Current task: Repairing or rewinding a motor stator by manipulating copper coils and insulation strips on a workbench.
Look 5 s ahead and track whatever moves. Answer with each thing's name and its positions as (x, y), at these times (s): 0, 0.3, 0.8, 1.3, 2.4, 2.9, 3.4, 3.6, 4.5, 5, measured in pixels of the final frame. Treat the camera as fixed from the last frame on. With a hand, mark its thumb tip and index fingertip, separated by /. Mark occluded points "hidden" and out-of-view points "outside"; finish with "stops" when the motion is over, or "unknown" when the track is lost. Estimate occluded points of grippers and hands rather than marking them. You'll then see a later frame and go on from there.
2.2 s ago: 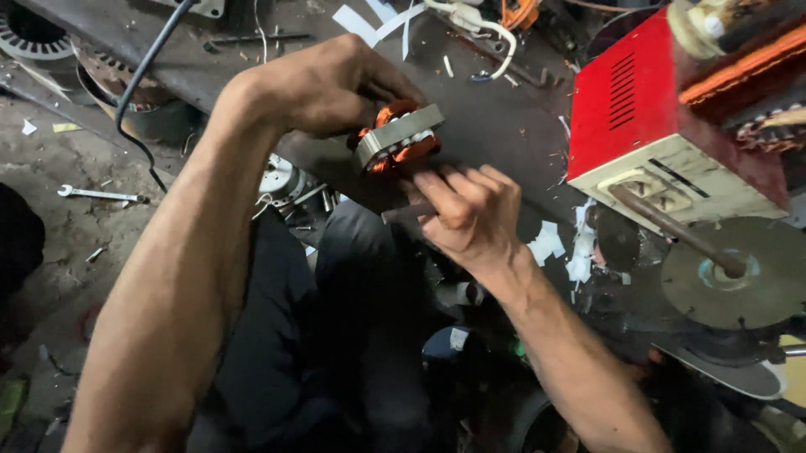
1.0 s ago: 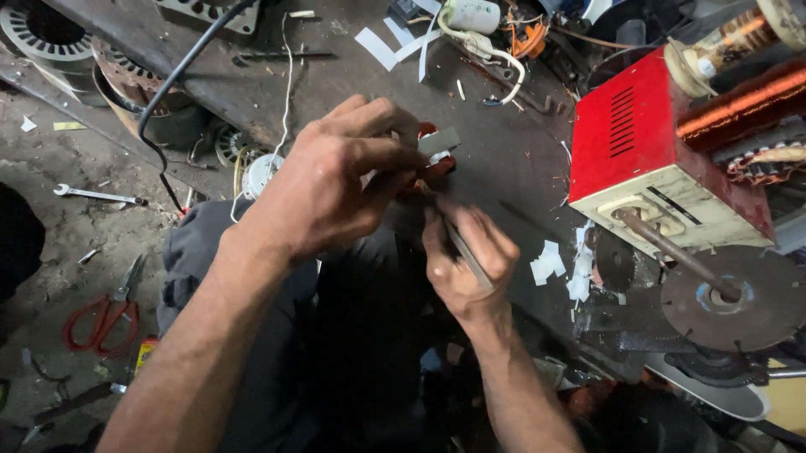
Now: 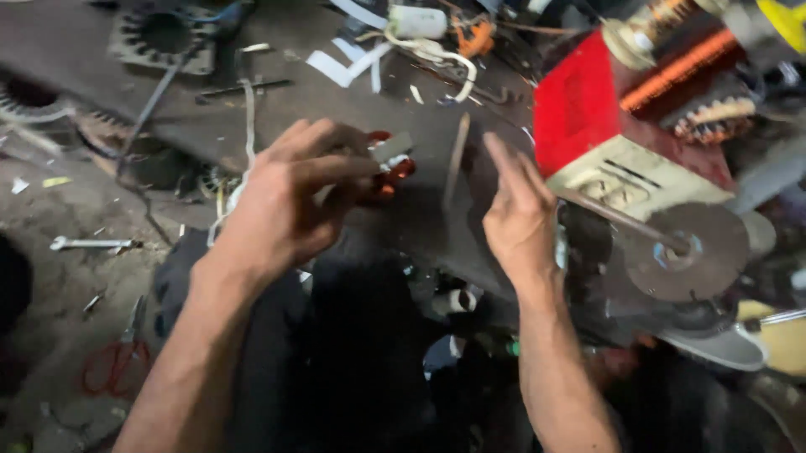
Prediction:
small white insulation paper piece: hidden hidden (513, 290) (466, 292) (439, 295) (438, 301) (439, 308) (439, 307) (411, 250) (378, 186)
left hand: (347, 195)/(385, 173) (367, 224)/(386, 200) (466, 329)/(482, 315) (464, 306)/(461, 300) (451, 327)/(450, 287) (452, 320)/(446, 294) (450, 326)/(451, 296) (448, 323)/(451, 299) (389, 263)/(382, 241) (340, 188)/(352, 170)
right hand: (507, 195)/(491, 145) (539, 273)/(536, 246) (518, 305)/(522, 295) (475, 301)/(482, 291) (445, 313)/(449, 295) (440, 308)/(441, 303) (446, 324)/(443, 301) (439, 309)/(444, 305) (422, 260)/(423, 244) (397, 208)/(392, 201)

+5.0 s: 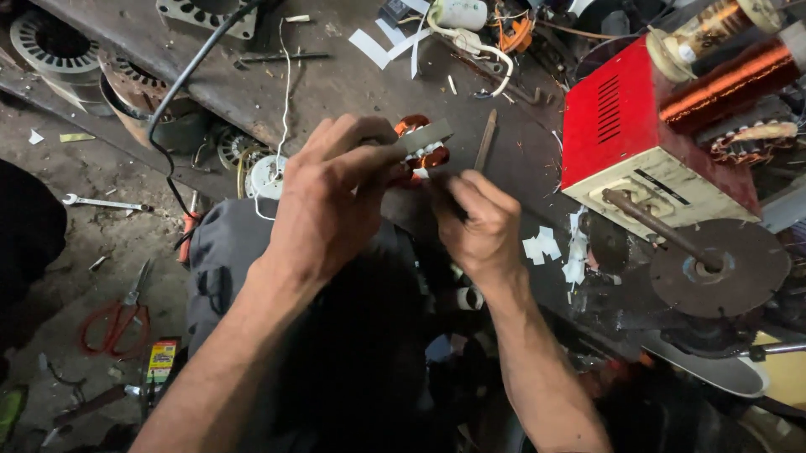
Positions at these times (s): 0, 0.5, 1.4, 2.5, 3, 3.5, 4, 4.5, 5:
left hand: (392, 170)/(410, 152) (392, 172)/(405, 156) (385, 171)/(408, 161) (388, 177)/(400, 168) (388, 177)/(391, 168) (396, 182)/(396, 172) (387, 173)/(391, 168) (383, 175)/(399, 164) (387, 183)/(400, 163)
right hand: (438, 198)/(434, 191) (427, 193)/(438, 204) (419, 197)/(422, 187) (423, 201)/(413, 183) (435, 189)/(431, 184) (426, 194)/(426, 187) (434, 204)/(433, 196) (436, 156)/(433, 117) (426, 159)/(432, 114)

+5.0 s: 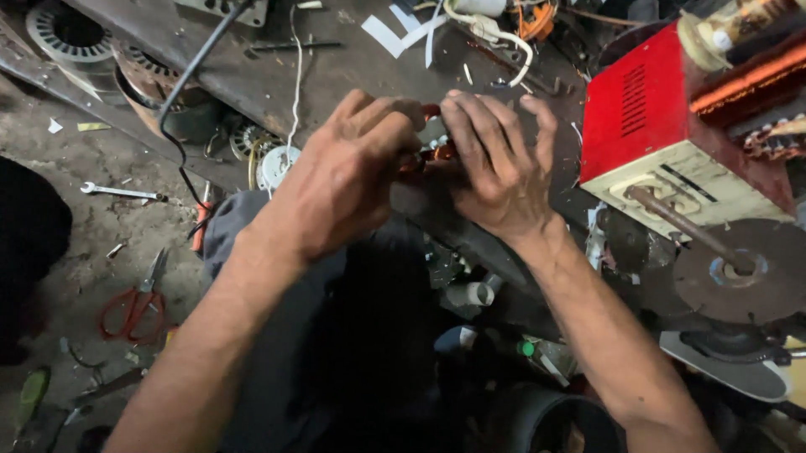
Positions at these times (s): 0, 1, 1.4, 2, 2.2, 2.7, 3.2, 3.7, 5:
stator with copper coils: (428, 136) (434, 141) (445, 139) (441, 144) (442, 147) (441, 145) (450, 137) (431, 125) (462, 89)
left hand: (396, 168)/(410, 147) (398, 171)/(418, 149) (400, 173)/(436, 136) (447, 162)/(485, 92) (433, 164)/(473, 113) (448, 150)/(471, 121) (407, 200)/(467, 137) (402, 171)/(435, 79) (441, 142)/(461, 104)
right hand: (437, 145)/(444, 97) (433, 185)/(437, 179) (457, 202)/(463, 176) (515, 194)/(520, 174) (515, 192)/(520, 173) (513, 186)/(517, 172) (472, 191)/(487, 183) (412, 214)/(409, 192) (440, 134)/(440, 89)

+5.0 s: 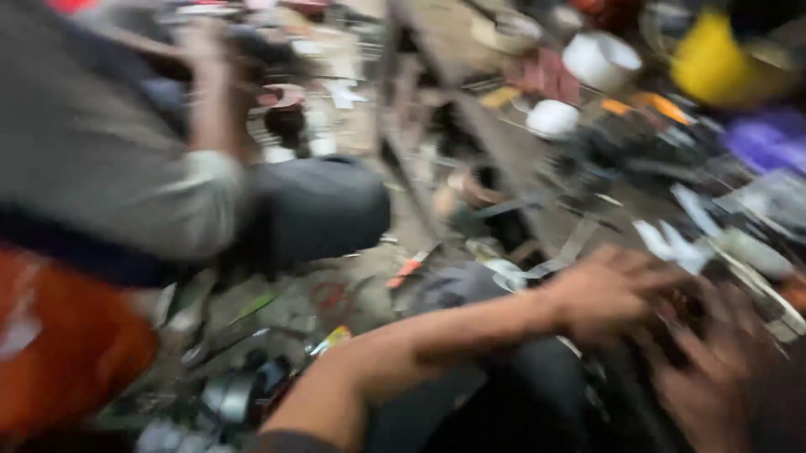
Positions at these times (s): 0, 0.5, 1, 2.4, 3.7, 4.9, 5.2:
stator with copper coils: (678, 306) (668, 278) (678, 290) (624, 306) (621, 302) (631, 323) (640, 320)
left hand: (638, 332)/(671, 315) (623, 305)/(666, 283) (624, 318)/(667, 298) (616, 318)/(605, 319) (606, 321)/(606, 318) (596, 346)/(639, 289) (585, 364)/(630, 291)

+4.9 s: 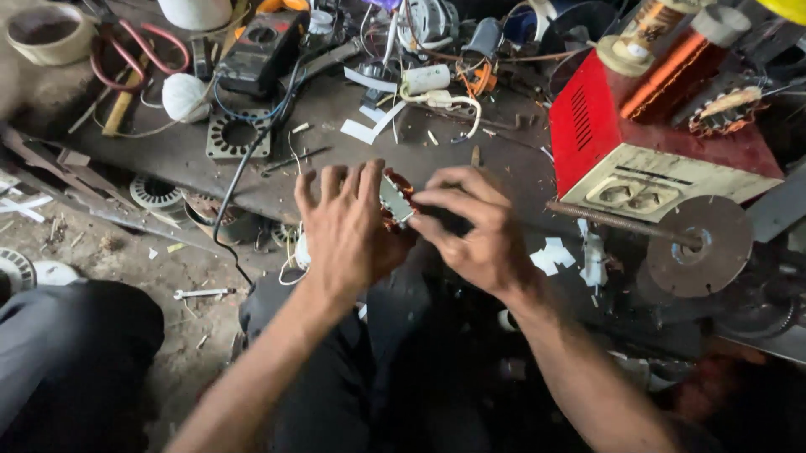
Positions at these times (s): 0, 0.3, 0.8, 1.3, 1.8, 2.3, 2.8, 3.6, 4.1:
left hand: (400, 234)/(382, 162) (401, 259)/(371, 174) (371, 211)/(394, 175) (371, 209)/(387, 166) (362, 207)/(381, 196) (381, 207)/(378, 199) (386, 220)/(382, 212) (377, 218)/(375, 217) (377, 219)/(375, 218)
right hand: (410, 215)/(416, 202) (420, 184)/(422, 190) (382, 220)/(388, 205) (383, 200)/(395, 186) (392, 182)/(385, 175) (375, 220)/(388, 206) (396, 223)/(405, 215) (419, 228)/(414, 220) (405, 224)/(403, 220)

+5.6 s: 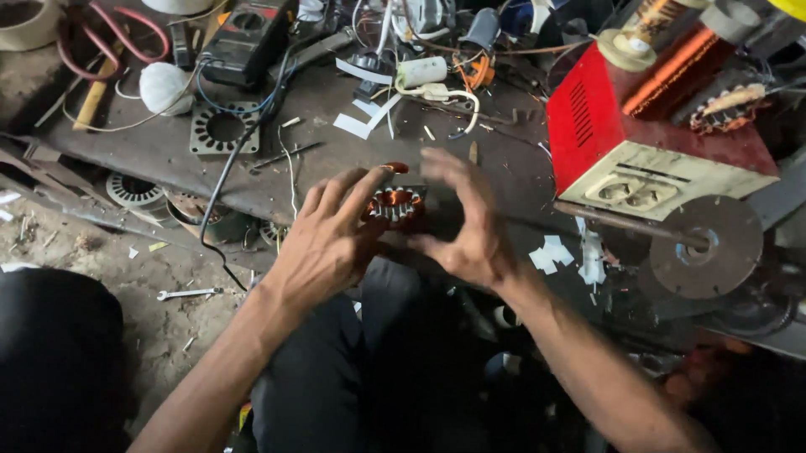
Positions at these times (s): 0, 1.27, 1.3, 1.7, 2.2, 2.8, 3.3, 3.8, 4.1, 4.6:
stator with copper coils: (395, 200) (393, 198) (393, 198) (384, 201) (380, 194) (381, 200) (384, 201) (382, 192) (387, 192) (384, 204)
left hand: (386, 230)/(379, 225) (379, 234)/(378, 173) (379, 233)/(378, 175) (390, 238)/(370, 175) (386, 223)/(379, 130) (397, 243)/(337, 166) (390, 240)/(346, 184) (381, 227)/(352, 198) (374, 227)/(355, 189) (295, 180)/(294, 169)
right hand: (398, 241)/(416, 174) (402, 236)/(404, 175) (402, 235)/(403, 175) (411, 204)/(413, 165) (402, 153)/(400, 130) (384, 235)/(408, 201) (383, 231)/(403, 249) (384, 226)/(408, 256) (372, 232)/(401, 253) (457, 237)/(480, 222)

